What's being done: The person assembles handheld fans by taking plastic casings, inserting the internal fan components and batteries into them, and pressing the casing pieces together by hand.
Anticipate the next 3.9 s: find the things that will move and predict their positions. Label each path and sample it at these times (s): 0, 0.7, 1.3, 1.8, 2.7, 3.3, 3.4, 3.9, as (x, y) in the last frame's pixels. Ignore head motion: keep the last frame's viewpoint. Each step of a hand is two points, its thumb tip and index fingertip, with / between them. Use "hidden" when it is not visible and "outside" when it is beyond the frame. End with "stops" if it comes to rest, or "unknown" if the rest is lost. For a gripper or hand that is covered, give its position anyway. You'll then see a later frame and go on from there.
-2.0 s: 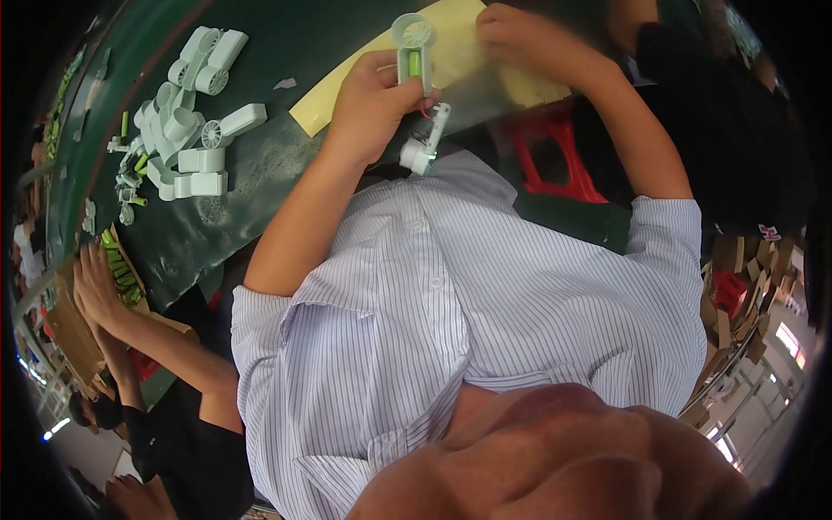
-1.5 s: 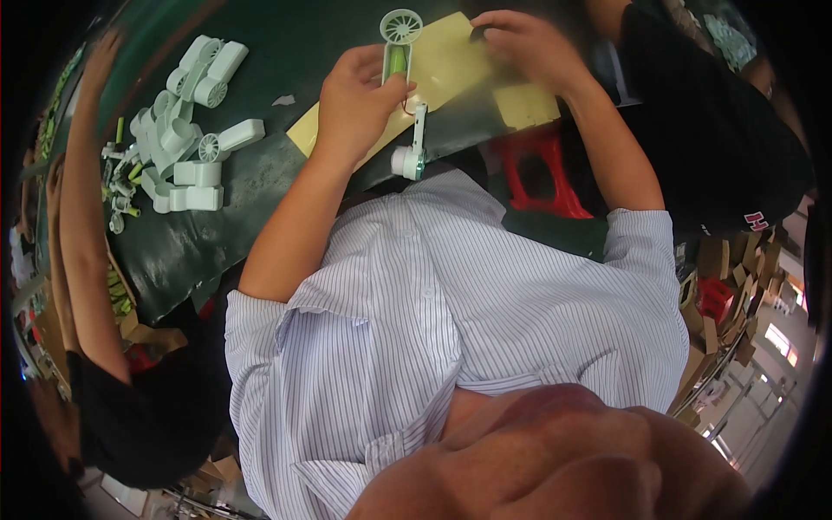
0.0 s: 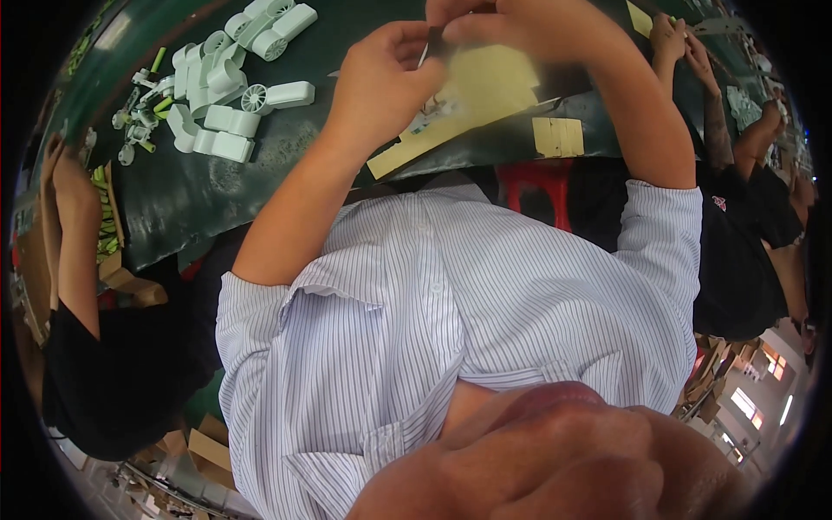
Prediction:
mint fan casing with battery: (426, 47) (432, 57) (439, 75) (417, 33) (403, 22) (396, 10) (398, 9) outside
mint fan front cover with motor: (432, 109) (443, 121) (454, 136) (443, 106) (404, 101) (403, 89) (409, 89) (402, 56)
left hand: (434, 61)/(425, 30) (444, 84)/(432, 51) (455, 93)/(444, 66) (435, 57)/(420, 21) (414, 56)/(393, 19) (407, 31)/(388, 10) (411, 26)/(387, 8) outside
right hand: (459, 30)/(447, 19) (465, 60)/(458, 55) (461, 64)/(450, 47) (451, 26)/(451, 7) (414, 25)/outside (414, 3)/outside outside outside

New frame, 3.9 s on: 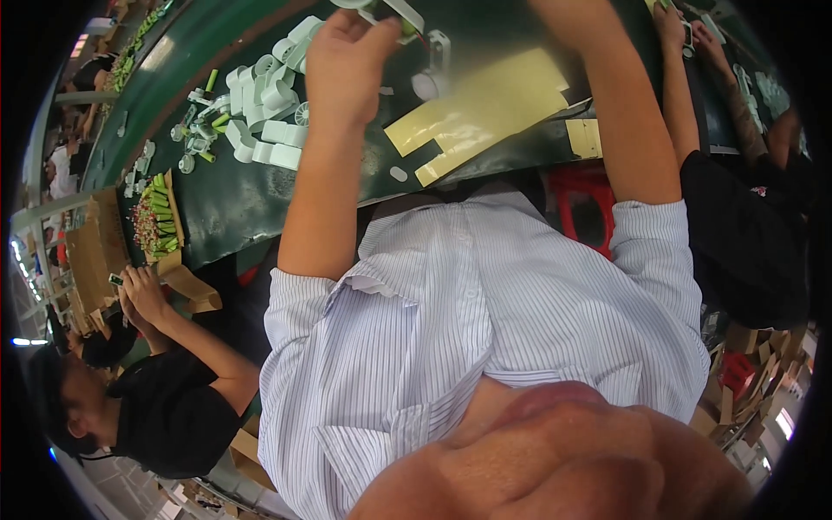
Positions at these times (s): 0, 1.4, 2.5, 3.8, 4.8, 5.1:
mint fan casing with battery: (387, 13) (402, 83) (366, 52) (374, 57) (368, 59) (379, 58)
mint fan front cover with motor: (433, 70) (425, 16) (459, 26) (416, 39) (427, 47) (424, 52)
left hand: (402, 22)/(396, 3) (426, 119)/(425, 63) (415, 71)/(399, 49) (403, 73)/(391, 42) (398, 72)/(383, 47) (400, 71)/(385, 50)
right hand: outside (428, 55)/(405, 48) (450, 53)/(434, 31) (424, 52)/(417, 35) (433, 64)/(422, 42) (433, 61)/(424, 37)

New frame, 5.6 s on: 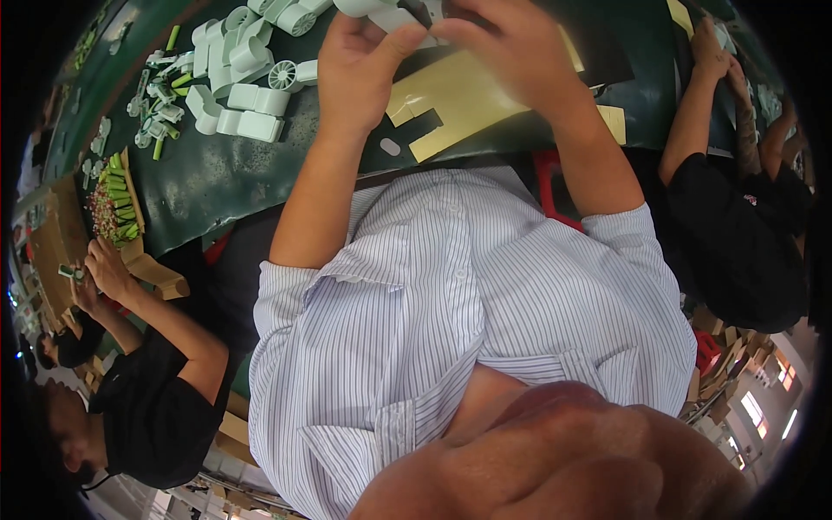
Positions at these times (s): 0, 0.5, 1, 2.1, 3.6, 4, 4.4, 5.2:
mint fan casing with battery: (385, 13) (389, 2) (391, 3) (437, 25) (451, 38) (431, 28) (426, 33) (442, 24)
mint fan front cover with motor: (429, 13) outside outside (426, 45) (439, 60) (424, 36) (426, 33) (431, 40)
left hand: (400, 27)/(384, 5) (400, 16)/outside (406, 16)/outside (436, 61)/outside (453, 71)/(434, 9) (442, 45)/(418, 10) (428, 20)/(423, 21) (440, 54)/(426, 3)
right hand: (448, 29)/outside (441, 21)/outside (435, 42)/outside (471, 52)/outside (494, 58)/(471, 6) (475, 50)/(465, 9) (467, 52)/(464, 17) (495, 53)/outside

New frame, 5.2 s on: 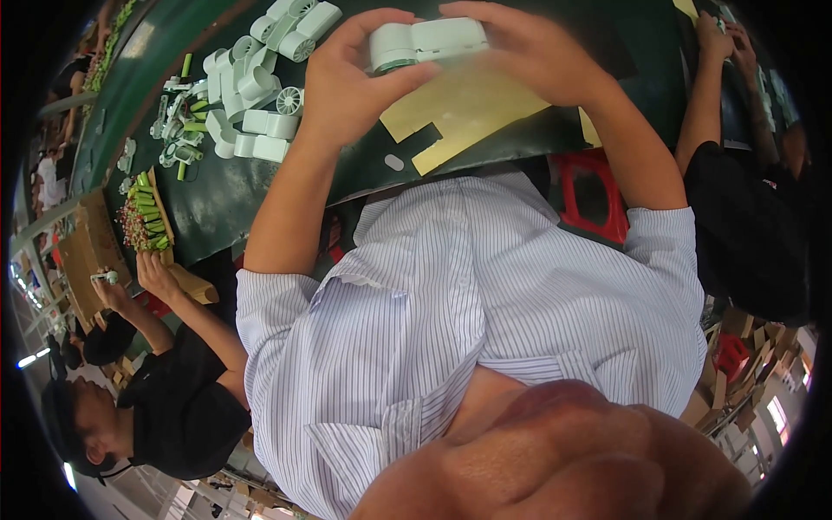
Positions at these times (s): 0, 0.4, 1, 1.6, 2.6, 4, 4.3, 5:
mint fan casing with battery: (428, 43) (430, 51) (433, 59) (432, 37) (798, 287) hidden hidden hidden
mint fan front cover with motor: (419, 60) (417, 69) (420, 78) (426, 37) hidden hidden hidden hidden
left hand: (429, 72)/(410, 23) (431, 78)/(410, 30) (430, 86)/(417, 33) (405, 49)/(400, 12) (310, 15)/outside (429, 91)/(429, 76) (425, 86)/(422, 78) (457, 40)/outside
right hand: (480, 66)/(452, 13) (480, 70)/(451, 22) (474, 81)/(457, 33) (480, 56)/(459, 33) (714, 261)/(775, 152) unknown

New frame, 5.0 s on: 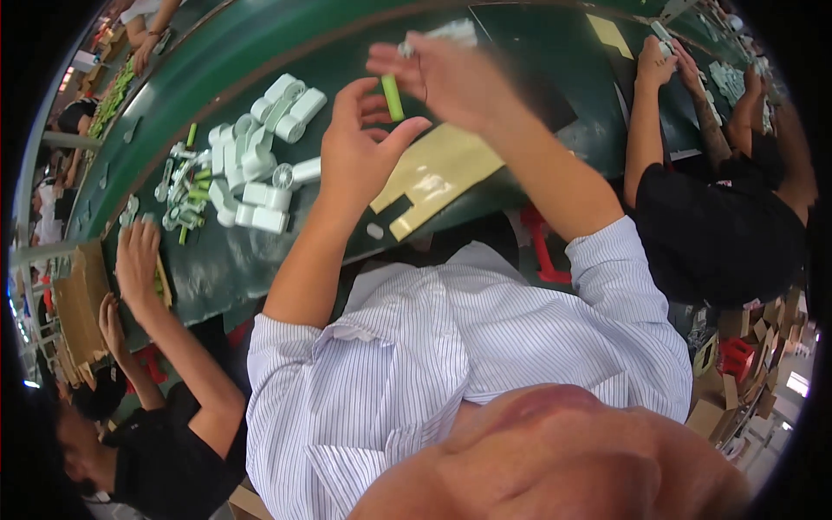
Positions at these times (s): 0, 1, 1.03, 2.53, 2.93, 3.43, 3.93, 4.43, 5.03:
mint fan casing with round grille: (300, 114) (300, 114) (300, 114) (371, 100) (375, 77) (368, 83) (389, 72) (395, 79) (367, 126)
mint fan front cover with motor: (445, 36) (432, 163) (436, 160) (433, 150) (410, 154) (396, 137) (412, 119) (406, 125) (372, 218)
green cylindrical battery: (393, 97) (367, 135) (367, 132) hidden (381, 85) (369, 89) (389, 71) (395, 75) (345, 145)
left hand: (415, 118)/(377, 84) (364, 106)/(379, 113) (361, 101)/(376, 109) (385, 112)/(366, 92) (369, 74)/(355, 58) (377, 85)/(392, 82) (403, 77)/(407, 55) (397, 84)/(382, 73) (351, 162)/(372, 151)
right hand: (416, 30)/(396, 35) (386, 126)/(373, 120) (387, 123)/(375, 117) (400, 115)/(407, 91) (381, 104)/(383, 96) (392, 103)/(396, 89) (399, 47)/(399, 31) (407, 56)/(411, 35) (516, 155)/(505, 123)

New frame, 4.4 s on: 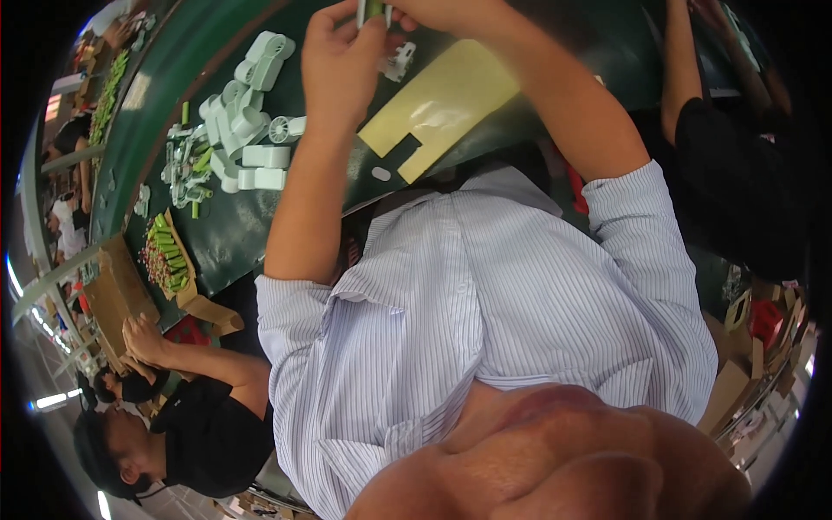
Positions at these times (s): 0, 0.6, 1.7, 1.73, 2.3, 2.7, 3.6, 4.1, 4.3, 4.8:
mint fan casing with round grille: (373, 13) (347, 70) (420, 28) (421, 28) (425, 36) (417, 44) (413, 54) (414, 53) (410, 53) (406, 57)
mint fan front cover with motor: (398, 60) (369, 168) (422, 94) (424, 94) (445, 108) (449, 108) (445, 112) (448, 111) (448, 115) (444, 118)
green cylindrical battery: (374, 9) (326, 94) (420, 26) (422, 26) (428, 36) (422, 46) hidden hidden hidden hidden
yellow backing sheet with black foam pads: (442, 104) (449, 95) (440, 45) (440, 45) (416, 57) stops
small black foam pad: hidden hidden hidden hidden (473, 19) (412, 37) (411, 53) (422, 50) (419, 51) (417, 55)
left hand: (378, 18)/(361, 10) (334, 112)/(360, 94) (411, 38)/(426, 38) (412, 39)/(427, 40) (427, 49)/(435, 47) (421, 55)/(421, 54) (421, 53)/(423, 54) (424, 59)/(422, 48) (428, 61)/(420, 48) (425, 67)/(414, 52)
right hand: outside (533, 81)/(515, 45) (522, 46)/(511, 36) (522, 45)/(512, 36) (481, 16)/(469, 7) (423, 25)/(416, 17) (423, 35)/(419, 34) (439, 34)/(424, 22) (434, 31)/(416, 9) (428, 39)/(413, 15)

